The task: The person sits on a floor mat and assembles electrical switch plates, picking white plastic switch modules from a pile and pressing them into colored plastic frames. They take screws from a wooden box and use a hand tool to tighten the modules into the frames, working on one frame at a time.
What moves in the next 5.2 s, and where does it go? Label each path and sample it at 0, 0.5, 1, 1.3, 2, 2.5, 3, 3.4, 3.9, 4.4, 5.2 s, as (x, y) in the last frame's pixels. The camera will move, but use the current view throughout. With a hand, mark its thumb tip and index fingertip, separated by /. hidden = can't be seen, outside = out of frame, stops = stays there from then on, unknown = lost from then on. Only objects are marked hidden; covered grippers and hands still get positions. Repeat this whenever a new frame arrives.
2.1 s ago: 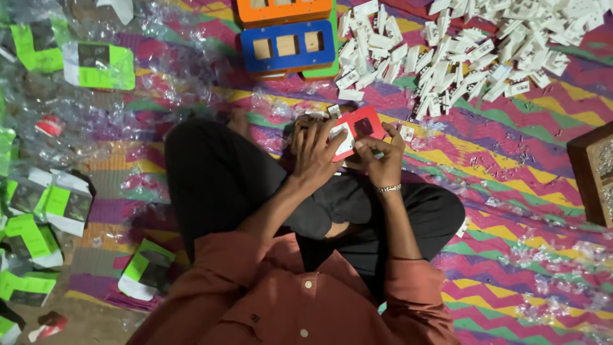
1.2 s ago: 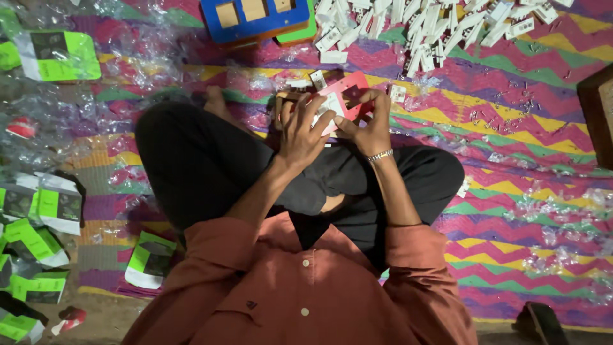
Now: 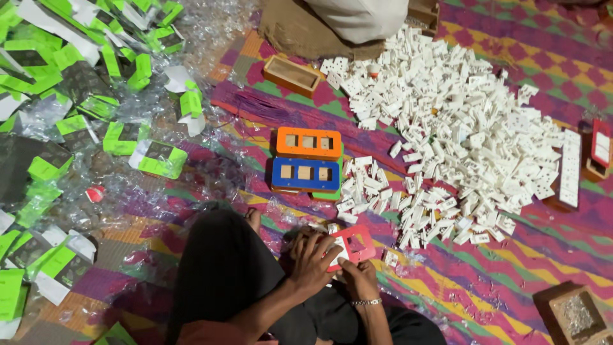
red switch plate with white module: (348, 246) (346, 246) (348, 248) (349, 246) (351, 248) (350, 250) (349, 246) (351, 247) (352, 250) (345, 245) (342, 262)
left hand: (337, 268)/(340, 248) (338, 270)/(340, 256) (338, 270)/(340, 257) (339, 271)/(340, 257) (336, 276)/(343, 260) (336, 277)/(341, 262) (337, 274)/(340, 259) (338, 278)/(342, 258) (336, 279)/(341, 260) (333, 271)/(337, 254) (326, 286)/(336, 272)
right hand: (342, 259)/(344, 256) (345, 258)/(348, 258) (346, 260)/(348, 258) (346, 258)/(346, 258) (353, 258)/(353, 257) (351, 260)/(355, 261) (361, 258)/(357, 259) (345, 268)/(352, 256) (351, 260)/(352, 262) (369, 258)/(366, 265) (341, 280)/(346, 274)

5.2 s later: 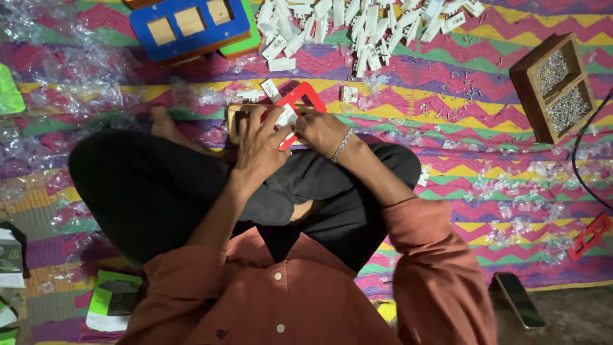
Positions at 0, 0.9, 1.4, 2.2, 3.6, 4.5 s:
red switch plate with white module: (292, 115) (290, 117) (291, 116) (290, 118) (289, 99) (288, 94)
left hand: (284, 148)/(289, 130) (280, 145)/(289, 126) (281, 148)/(288, 128) (281, 149)/(286, 129) (286, 136)/(287, 115) (287, 129)/(290, 113)
right hand: (299, 134)/(302, 126) (314, 124)/(314, 114) (551, 118)/(542, 128) (443, 82)/(449, 86) (300, 115)/(299, 111) (297, 123)/(298, 114)

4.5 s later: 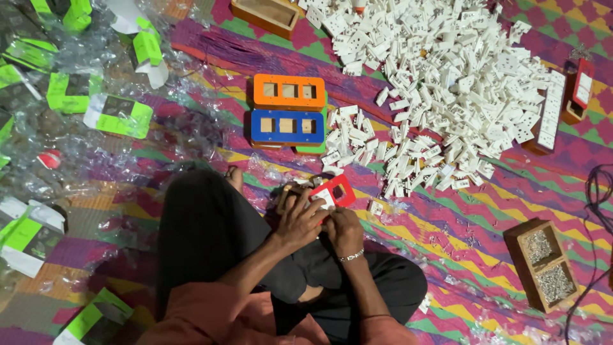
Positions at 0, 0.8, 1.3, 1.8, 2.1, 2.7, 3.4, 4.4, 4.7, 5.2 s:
red switch plate with white module: (329, 196) (335, 191) (334, 196) (335, 195) (335, 195) (323, 194) (316, 193) (328, 202) (330, 207) (331, 208)
left hand: (320, 221)/(327, 210) (323, 220)/(328, 205) (326, 221)/(327, 207) (326, 221)/(330, 206) (320, 223)/(329, 211) (313, 217)/(324, 204) (311, 208)/(317, 186) (324, 210)/(328, 193) (323, 211)/(328, 195) (324, 214)/(333, 199)
right hand: (329, 220)/(332, 213) (339, 207)/(340, 213) (334, 207)/(335, 207) (335, 207)/(334, 205) (332, 209)/(335, 209) (425, 228)/(423, 227) (428, 218)/(433, 218) (335, 200)/(338, 196) (333, 203)/(336, 199) (335, 199)/(338, 203)

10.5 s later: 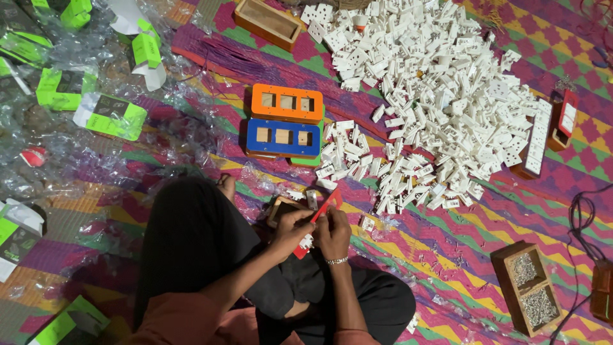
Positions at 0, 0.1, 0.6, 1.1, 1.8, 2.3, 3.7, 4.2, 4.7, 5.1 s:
left hand: (314, 226)/(319, 214) (313, 226)/(319, 214) (313, 226)/(316, 212) (312, 225)/(316, 213) (312, 225)/(316, 213) (312, 226)/(317, 214) (314, 229)/(318, 215) (310, 236)/(311, 199) (305, 242)/(310, 204) (300, 244)/(308, 206)
right hand: (323, 215)/(328, 207) (322, 215)/(329, 207) (323, 217)/(330, 207) (322, 218)/(327, 208) (322, 217)/(326, 209) (323, 218)/(327, 209) (327, 214)/(330, 208) (360, 218)/(341, 212) (345, 219)/(340, 225) (375, 209)/(390, 200)

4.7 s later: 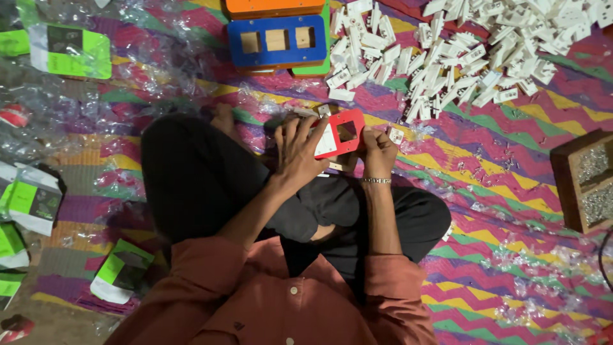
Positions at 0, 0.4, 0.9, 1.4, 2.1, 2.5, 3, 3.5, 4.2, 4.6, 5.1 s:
white switch module: (424, 109) (425, 108) (398, 116) (402, 101) (389, 110) (389, 110) (375, 120) (388, 107) (400, 106) (392, 106) (392, 106)
right hand: (369, 129)/(364, 137) (406, 112)/(424, 98) (395, 117)/(394, 102) (396, 103)/(411, 88) (413, 93)/(435, 84) (434, 101)/(440, 97) (369, 130)/(379, 110) (386, 109)/(388, 102) (402, 100)/(401, 98) (407, 98)/(415, 88) (454, 86)/(463, 81)

